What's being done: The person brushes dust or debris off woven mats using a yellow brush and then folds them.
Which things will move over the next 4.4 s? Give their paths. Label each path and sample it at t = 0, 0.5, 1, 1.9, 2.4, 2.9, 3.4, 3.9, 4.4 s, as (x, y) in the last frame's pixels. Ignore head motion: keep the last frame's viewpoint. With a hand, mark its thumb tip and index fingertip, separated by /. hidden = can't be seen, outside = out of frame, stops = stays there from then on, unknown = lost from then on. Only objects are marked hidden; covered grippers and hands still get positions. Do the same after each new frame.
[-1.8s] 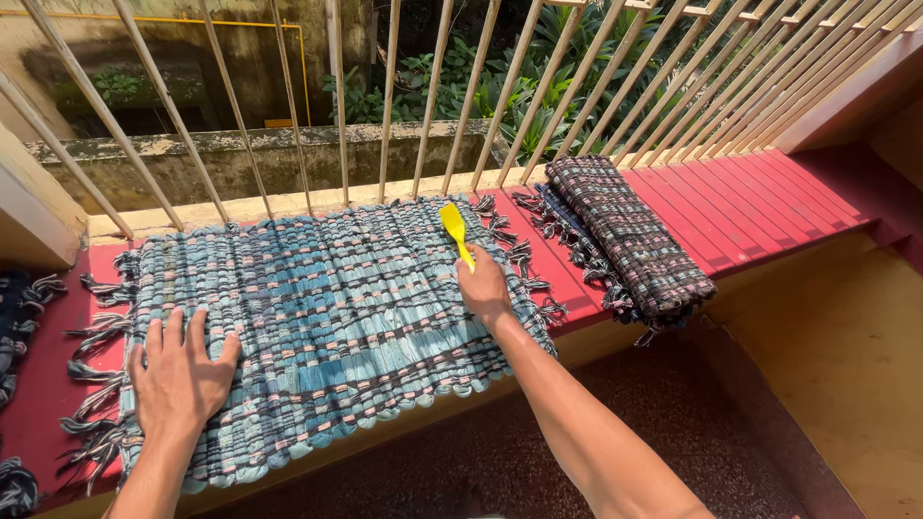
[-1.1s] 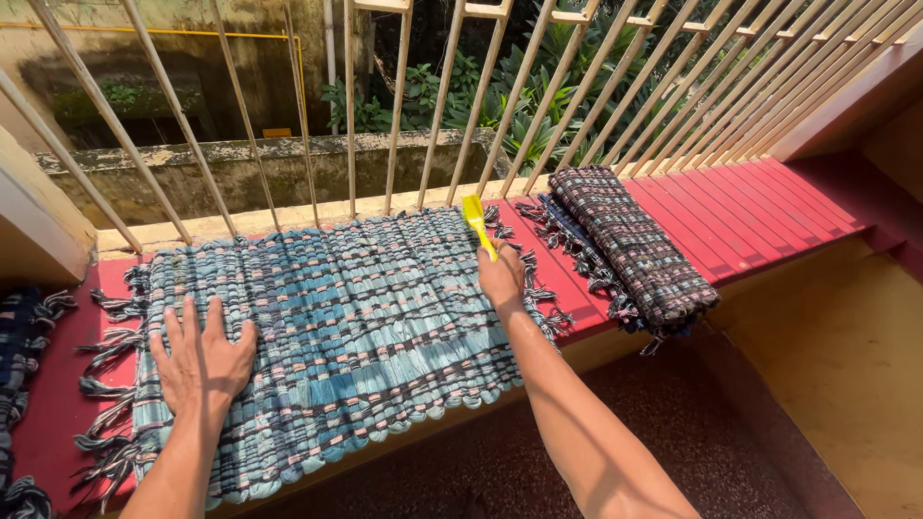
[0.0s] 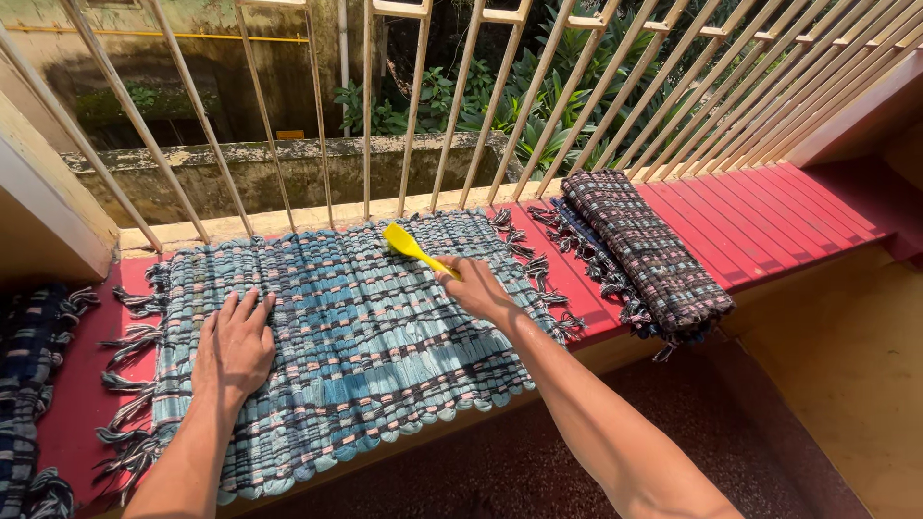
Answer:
yellow brush: (417, 251) (526, 226) (524, 213) (509, 224) (537, 228) (529, 221) (548, 252) (550, 277) (568, 290)
left hand: (265, 326)/(268, 292) (265, 326)/(267, 293) (269, 325)/(269, 293) (267, 324)/(266, 293) (267, 325)/(266, 294) (268, 325)/(267, 295) (266, 323)/(264, 292) (267, 325)/(263, 295) (412, 327)/(399, 288)
right hand: (441, 276)/(436, 264) (524, 247)/(530, 239) (519, 232)/(527, 227) (524, 249)/(523, 239) (548, 242)/(547, 237) (546, 241)/(543, 237) (558, 273)/(559, 262) (567, 303)/(569, 291) (580, 318)/(584, 307)

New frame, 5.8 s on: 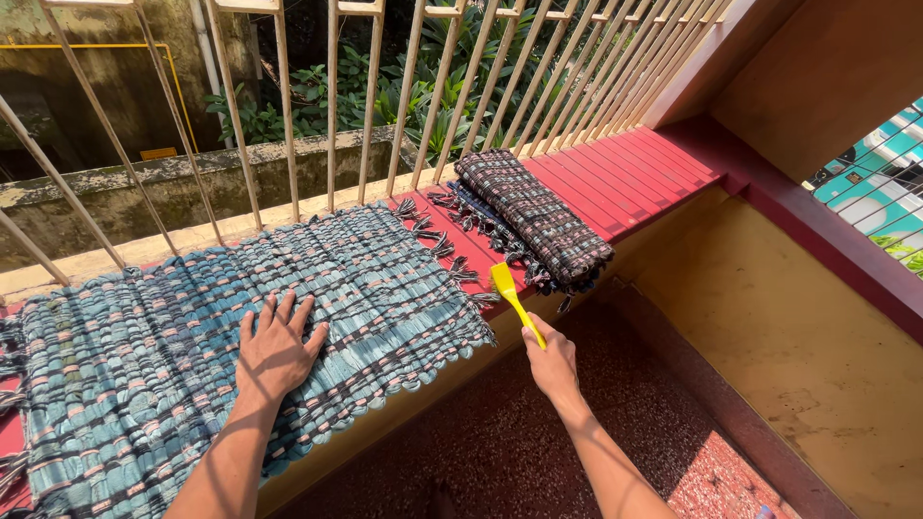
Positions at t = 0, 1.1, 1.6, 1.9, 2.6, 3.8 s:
yellow brush: (513, 300) (506, 351) (525, 385) (484, 423) (467, 424) (542, 370)
right hand: (525, 331)/(530, 317) (537, 389)/(536, 372) (550, 425)/(545, 425) (526, 473)/(525, 447) (528, 462)/(522, 440) (571, 409)/(576, 395)

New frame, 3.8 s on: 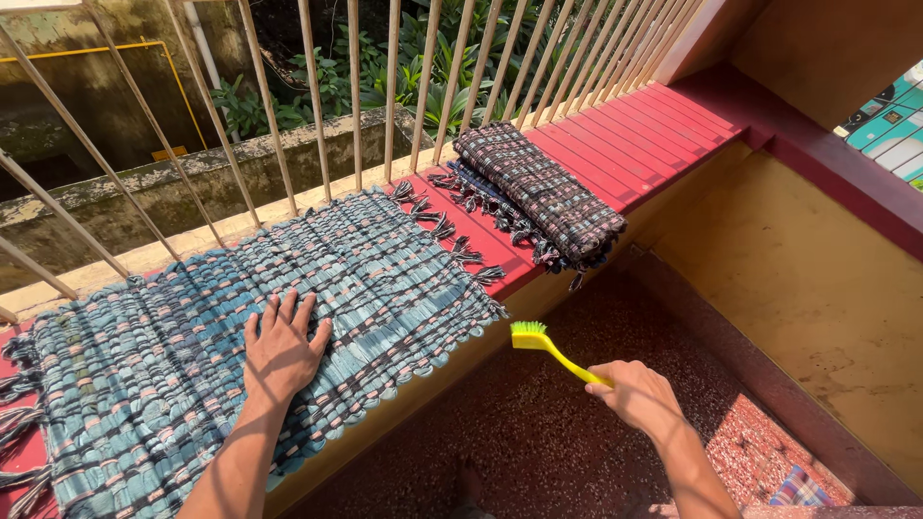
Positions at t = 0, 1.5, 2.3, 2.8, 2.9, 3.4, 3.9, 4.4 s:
yellow brush: (554, 350) (446, 393) (470, 379) (527, 333) (524, 347) (477, 370) (473, 419) (464, 387)
right hand: (586, 388)/(590, 373) (511, 440)/(506, 423) (534, 390)/(531, 380) (559, 383)/(575, 377) (557, 393)/(574, 387) (537, 399)/(530, 381) (530, 456)/(532, 440) (521, 433)/(518, 411)

